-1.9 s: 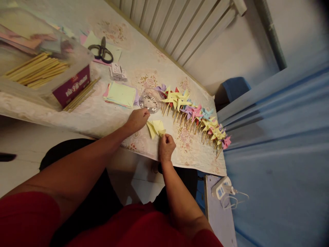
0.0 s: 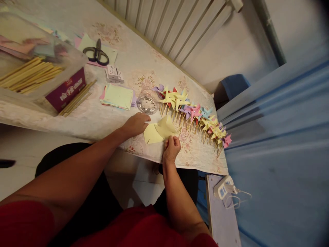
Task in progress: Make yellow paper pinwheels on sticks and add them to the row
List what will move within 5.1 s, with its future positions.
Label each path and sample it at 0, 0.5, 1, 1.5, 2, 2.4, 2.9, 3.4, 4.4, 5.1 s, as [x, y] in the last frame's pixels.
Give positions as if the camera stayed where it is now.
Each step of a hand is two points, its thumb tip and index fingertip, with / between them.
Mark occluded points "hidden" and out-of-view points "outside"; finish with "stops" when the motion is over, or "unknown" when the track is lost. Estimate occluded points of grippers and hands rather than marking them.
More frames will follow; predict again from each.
yellow paper square folded into a pinwheel: [166, 128] [173, 127] [172, 116] [167, 118] [168, 118] [167, 119] [169, 120] [167, 114] [169, 115] [166, 116]
left hand: [147, 123]/[149, 122] [149, 124]/[152, 124] [155, 124]/[156, 125] [160, 106]/[169, 117] [166, 119]/[167, 117] [167, 120]/[167, 118] [167, 121]/[167, 120] [163, 116]/[165, 113] [168, 117]/[169, 114] [167, 118]/[167, 115]
right hand: [170, 136]/[171, 139] [178, 136]/[178, 141] [178, 124]/[178, 128] [178, 124]/[175, 124] [180, 123]/[179, 119] [174, 124]/[176, 119] [176, 124]/[178, 119] [178, 123]/[179, 119] [169, 125]/[166, 124] [167, 125]/[166, 124]

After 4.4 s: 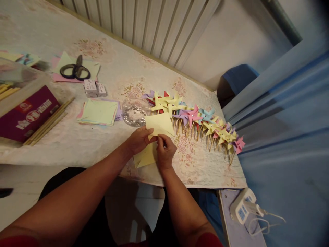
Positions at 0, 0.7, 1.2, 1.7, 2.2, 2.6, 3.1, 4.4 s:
yellow paper square folded into a pinwheel: [159, 126] [155, 127] [156, 128] [158, 130] [158, 131] [157, 130] [159, 134] [162, 135]
left hand: [156, 130]/[159, 125] [155, 131]/[157, 126] [156, 133]/[158, 131] [157, 135]/[158, 136] [157, 137]/[156, 139] [157, 136]/[157, 136] [157, 139]/[158, 136] [163, 140]/[163, 137]
right hand: [160, 138]/[157, 136] [158, 138]/[157, 137] [160, 136]/[158, 139] [162, 136]/[161, 140] [160, 137]/[160, 140] [160, 137]/[160, 140] [168, 136]/[167, 134] [163, 135]/[164, 131]

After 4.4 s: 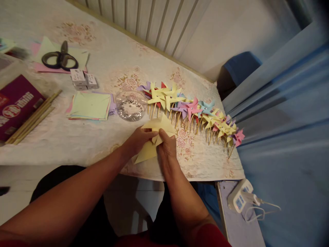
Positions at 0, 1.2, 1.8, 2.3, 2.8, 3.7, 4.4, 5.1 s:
yellow paper square folded into a pinwheel: [159, 129] [150, 122] [153, 125] [153, 126] [154, 126] [155, 127] [159, 138] [163, 133]
left hand: [160, 134]/[160, 131] [150, 124]/[152, 125] [154, 130]/[153, 133] [154, 129]/[153, 134] [154, 129]/[154, 133] [154, 130]/[155, 129] [158, 142]/[156, 143] [160, 136]/[158, 135]
right hand: [161, 129]/[161, 125] [157, 136]/[155, 130] [158, 131]/[157, 134] [158, 132]/[158, 135] [158, 132]/[158, 135] [175, 127]/[175, 128] [158, 137]/[158, 134] [161, 134]/[160, 130]

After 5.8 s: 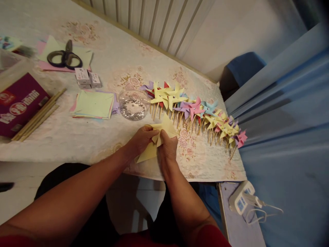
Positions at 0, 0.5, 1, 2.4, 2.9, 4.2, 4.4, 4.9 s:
yellow paper square folded into a pinwheel: [163, 130] [159, 126] [156, 123] [159, 126] [159, 126] [161, 137] [161, 137] [167, 129]
left hand: [162, 133]/[162, 134] [158, 128]/[159, 129] [153, 125]/[155, 125] [157, 129]/[157, 132] [158, 129]/[156, 131] [162, 141]/[160, 139] [162, 142]/[160, 140] [162, 131]/[162, 131]
right hand: [161, 130]/[162, 126] [167, 130]/[166, 133] [161, 135]/[157, 130] [159, 130]/[159, 135] [158, 130]/[158, 135] [159, 138]/[160, 136] [159, 139]/[161, 137] [167, 129]/[168, 127]

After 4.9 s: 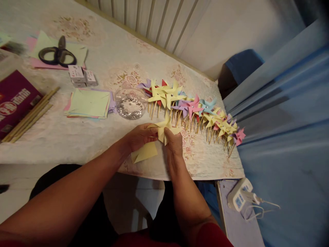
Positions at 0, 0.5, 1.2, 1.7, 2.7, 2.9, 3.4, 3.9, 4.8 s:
yellow paper square folded into a pinwheel: [164, 128] [161, 128] [158, 129] [152, 125] stops
left hand: [160, 130]/[160, 130] [160, 130]/[159, 131] [158, 130]/[158, 132] [152, 124]/[153, 123] [153, 125]/[154, 126] [154, 128]/[154, 130] [155, 128]/[155, 130] unknown
right hand: [165, 128]/[166, 126] [161, 128]/[162, 126] [157, 128]/[158, 128] [171, 131]/[172, 127] [157, 130]/[156, 133] stops

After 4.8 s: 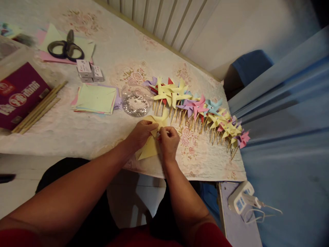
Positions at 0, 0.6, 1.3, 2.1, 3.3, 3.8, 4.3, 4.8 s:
yellow paper square folded into a pinwheel: [159, 124] [158, 123] [162, 127] [165, 132] [164, 130] [161, 131] [154, 132] [146, 131]
left hand: [160, 126]/[160, 128] [159, 125]/[159, 128] [161, 130]/[161, 130] [163, 135]/[163, 136] [160, 132]/[160, 133] [158, 133]/[160, 133] [152, 134]/[154, 133] [143, 134]/[147, 131]
right hand: [162, 128]/[162, 132] [166, 127]/[165, 130] [175, 126]/[171, 128] [163, 134]/[162, 132] [176, 127]/[176, 130] [174, 129]/[172, 131] [174, 129]/[172, 131] [171, 129]/[169, 130]

